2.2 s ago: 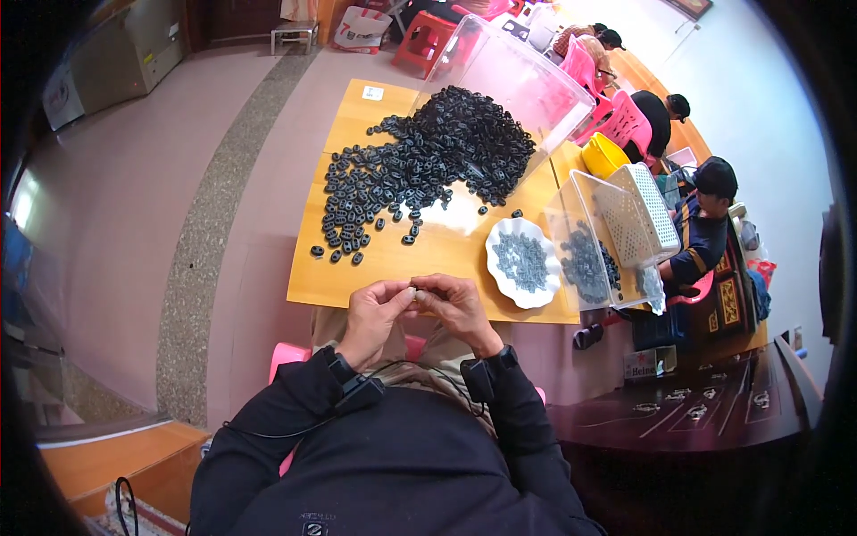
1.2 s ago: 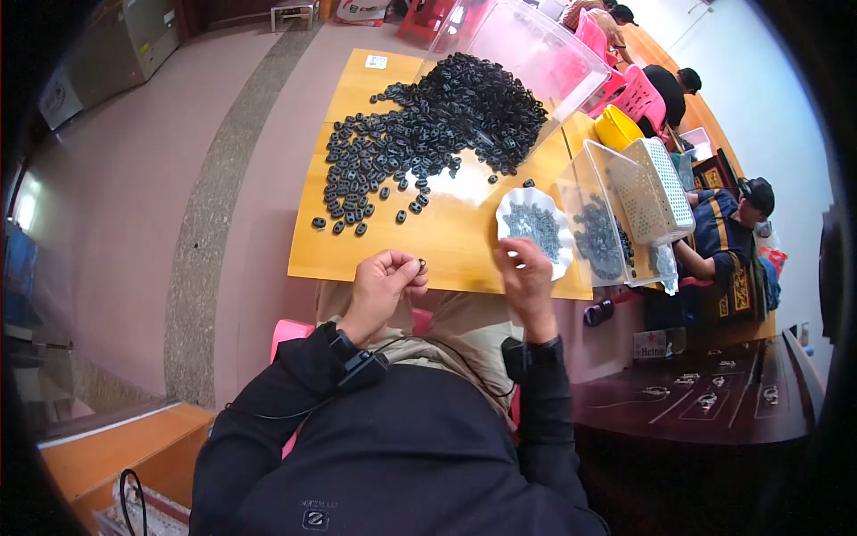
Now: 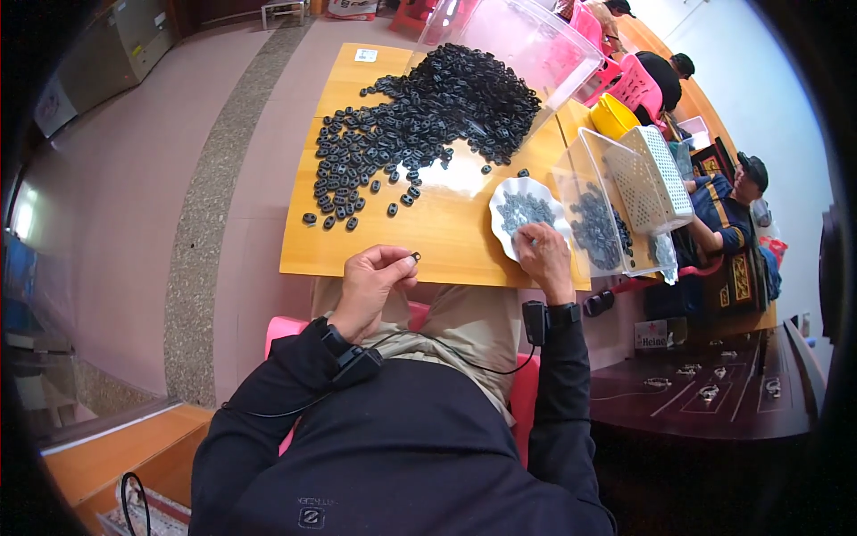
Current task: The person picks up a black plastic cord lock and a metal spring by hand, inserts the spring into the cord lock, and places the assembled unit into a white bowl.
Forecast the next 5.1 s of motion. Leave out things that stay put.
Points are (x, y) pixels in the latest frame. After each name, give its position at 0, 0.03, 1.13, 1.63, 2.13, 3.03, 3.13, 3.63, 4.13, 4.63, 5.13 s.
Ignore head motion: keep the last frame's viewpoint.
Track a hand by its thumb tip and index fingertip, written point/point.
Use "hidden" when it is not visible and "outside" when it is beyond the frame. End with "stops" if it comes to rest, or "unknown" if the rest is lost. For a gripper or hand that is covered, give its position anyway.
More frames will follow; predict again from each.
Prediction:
small black cord lock piece: (416, 256) (417, 256) (424, 273) (442, 279) hidden hidden hidden hidden hidden hidden hidden
small metal spring: hidden hidden (517, 237) (444, 279) (440, 277) hidden hidden hidden hidden hidden hidden
left hand: (410, 260)/(412, 252) (409, 260)/(412, 252) (419, 272)/(425, 265) (433, 279)/(441, 281) (431, 276)/(439, 280) (431, 278)/(432, 280) stops
right hand: (524, 236)/(525, 235) (525, 236)/(525, 235) (517, 239)/(514, 239) (448, 280)/(448, 277) (445, 277)/(448, 279) (446, 280)/(443, 280) (446, 280)/(444, 282) (443, 280)/(441, 277) (438, 281)/(440, 276) (443, 282)/(444, 277) (473, 265)/(471, 255)

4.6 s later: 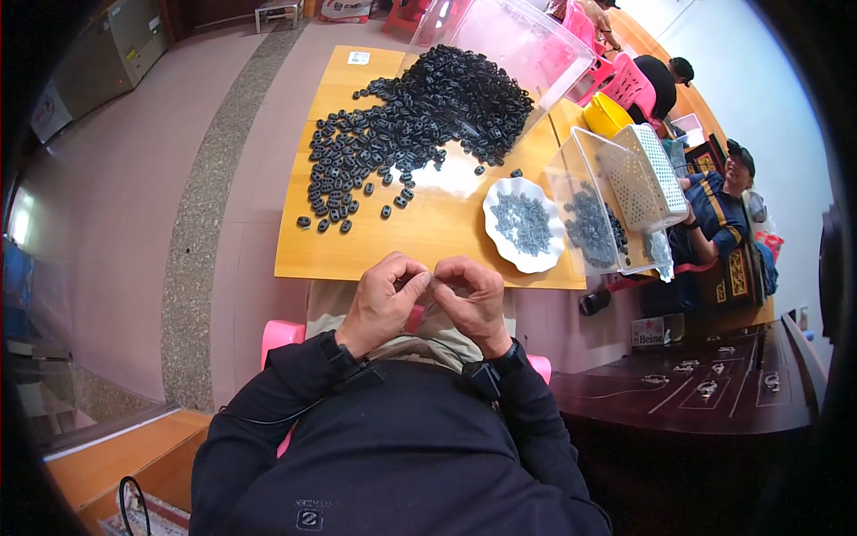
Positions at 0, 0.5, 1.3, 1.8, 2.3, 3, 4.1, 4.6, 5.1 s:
left hand: (426, 277)/(423, 279) (419, 271)/(418, 274) (415, 269)/(421, 274) (410, 271)/(415, 264) (410, 272)/(413, 267) (413, 276)/(415, 271) (407, 267)/(410, 261) (409, 267)/(411, 261) (404, 261)/(407, 255)
right hand: (437, 283)/(437, 278) (467, 266)/(464, 256) (427, 274)/(424, 270) (433, 274)/(428, 274) (431, 273)/(426, 273) (430, 278)/(426, 278) (430, 273)/(421, 265) (426, 265)/(420, 265) (426, 254)/(419, 255)

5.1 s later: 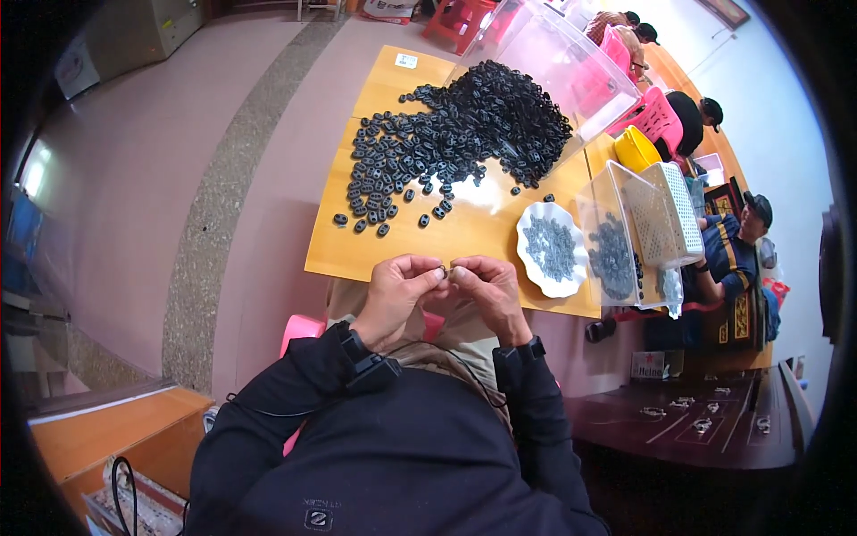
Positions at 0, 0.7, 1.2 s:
black oval cord lock housing: (446, 205) (447, 209) (457, 225)
right hand: (459, 268)/(452, 267) (454, 218)/(453, 210) (461, 228)/(464, 223)

